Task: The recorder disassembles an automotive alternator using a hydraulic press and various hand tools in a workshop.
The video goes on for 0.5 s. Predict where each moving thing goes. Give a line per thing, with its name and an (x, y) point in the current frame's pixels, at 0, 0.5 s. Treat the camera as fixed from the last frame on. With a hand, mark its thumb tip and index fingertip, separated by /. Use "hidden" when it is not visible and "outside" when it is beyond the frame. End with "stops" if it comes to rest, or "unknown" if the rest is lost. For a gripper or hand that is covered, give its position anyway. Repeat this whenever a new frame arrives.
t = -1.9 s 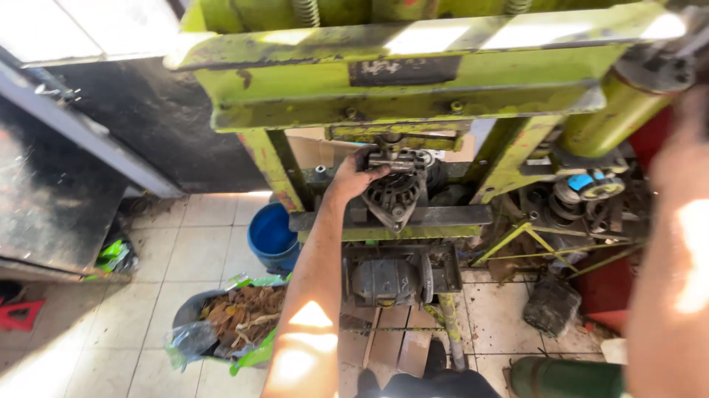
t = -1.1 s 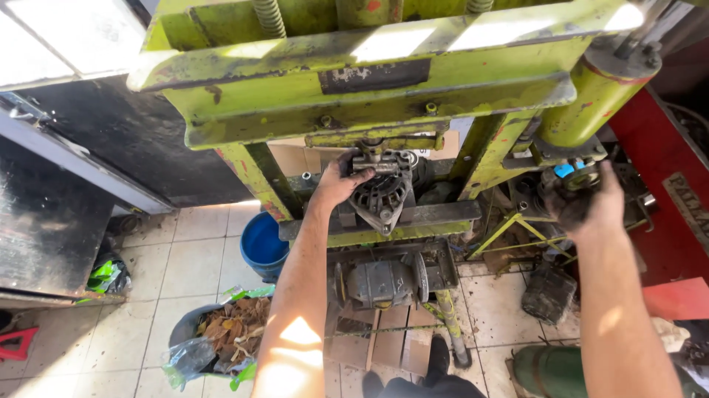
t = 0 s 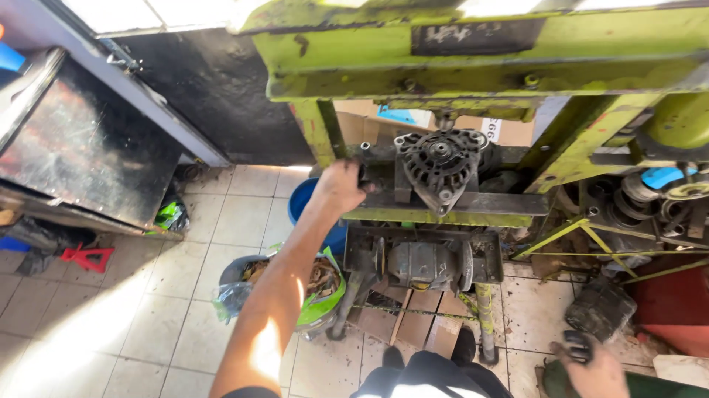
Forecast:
right hand: (556, 347)/(572, 339) (472, 356)/(473, 344)

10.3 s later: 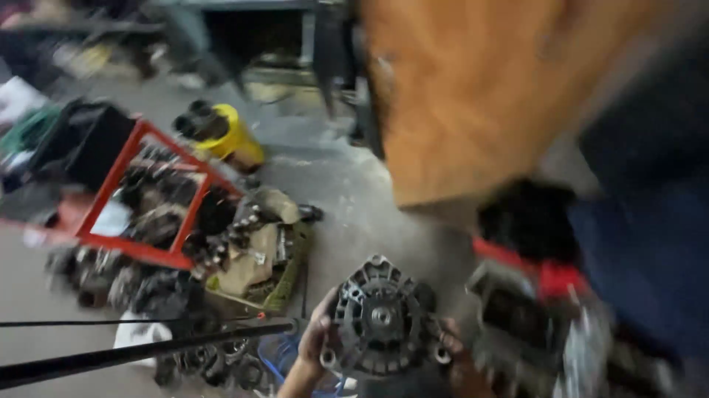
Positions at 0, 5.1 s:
alternator housing with rotor: (381, 323) outside
left hand: (326, 354)/(351, 319) outside

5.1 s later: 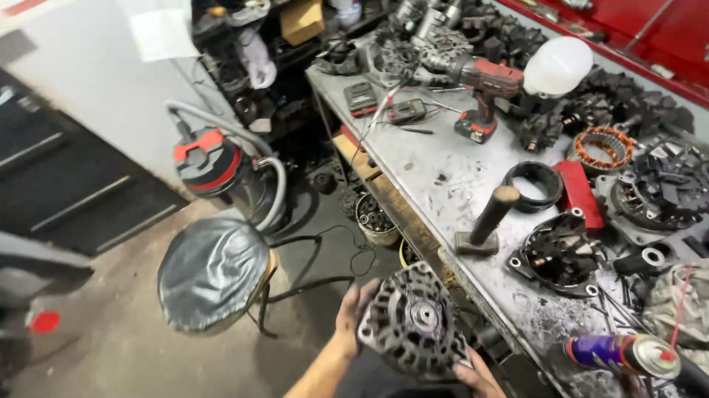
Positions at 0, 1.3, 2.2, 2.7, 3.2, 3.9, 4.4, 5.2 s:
alternator housing with rotor: (414, 324) (436, 176) (446, 169) (452, 177) stops
left hand: (353, 290)/(386, 283) (471, 124)/(471, 147) (471, 143)/(461, 150) (466, 151)/(468, 151) (463, 161)/(469, 155) stops
right hand: (455, 369)/(450, 337) (404, 191)/(407, 201) (412, 168)/(408, 178) (458, 185)/(462, 201) (457, 190)/(460, 206) (456, 183)/(455, 194) (450, 185)/(464, 188) (445, 188)/(460, 190)

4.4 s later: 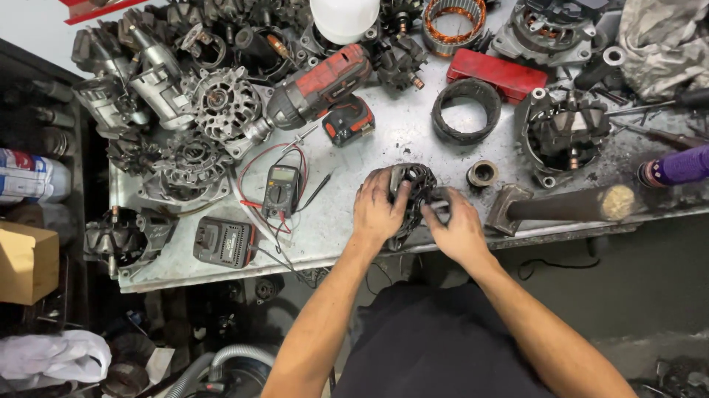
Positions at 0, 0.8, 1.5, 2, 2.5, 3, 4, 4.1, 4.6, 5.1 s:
alternator housing with rotor: (410, 201) (411, 202) (413, 201) (411, 203) (410, 203) (411, 202) (397, 215) (396, 215) (399, 214) (392, 216)
small metal washer: hidden hidden hidden hidden hidden (430, 212) (445, 202) stops
left hand: (406, 185)/(394, 170) (406, 186)/(394, 171) (407, 185)/(397, 170) (405, 187)/(394, 172) (405, 189)/(394, 173) (407, 191)/(395, 174) (370, 213)/(361, 193) (362, 222)/(354, 190) (372, 240)/(391, 178) (360, 230)/(386, 187)
right hand: (426, 211)/(434, 195) (421, 215)/(429, 198) (419, 212)/(429, 201) (428, 216)/(436, 200) (437, 212)/(446, 197) (426, 215)/(429, 210) (431, 254)/(435, 251) (439, 259)/(441, 255) (456, 277)/(456, 275) (454, 283)/(455, 282)

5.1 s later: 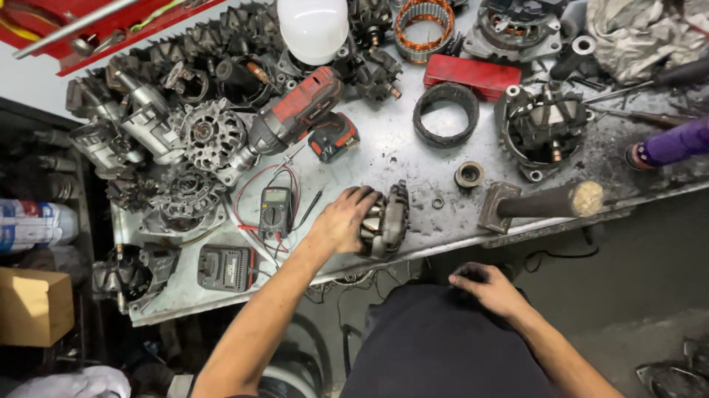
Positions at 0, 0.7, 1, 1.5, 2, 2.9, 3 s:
left hand: (354, 238)/(375, 192) (389, 214)/(400, 202) (334, 212)/(306, 207) (338, 187)/(338, 191) (349, 198)/(348, 187) (389, 232)/(350, 200) (396, 226)/(356, 197)
right hand: (453, 281)/(454, 280) (429, 241)/(435, 229) (406, 210)/(413, 188) (409, 221)/(415, 205) (397, 263)/(396, 188) (394, 261)/(403, 189) (397, 257)/(406, 194)

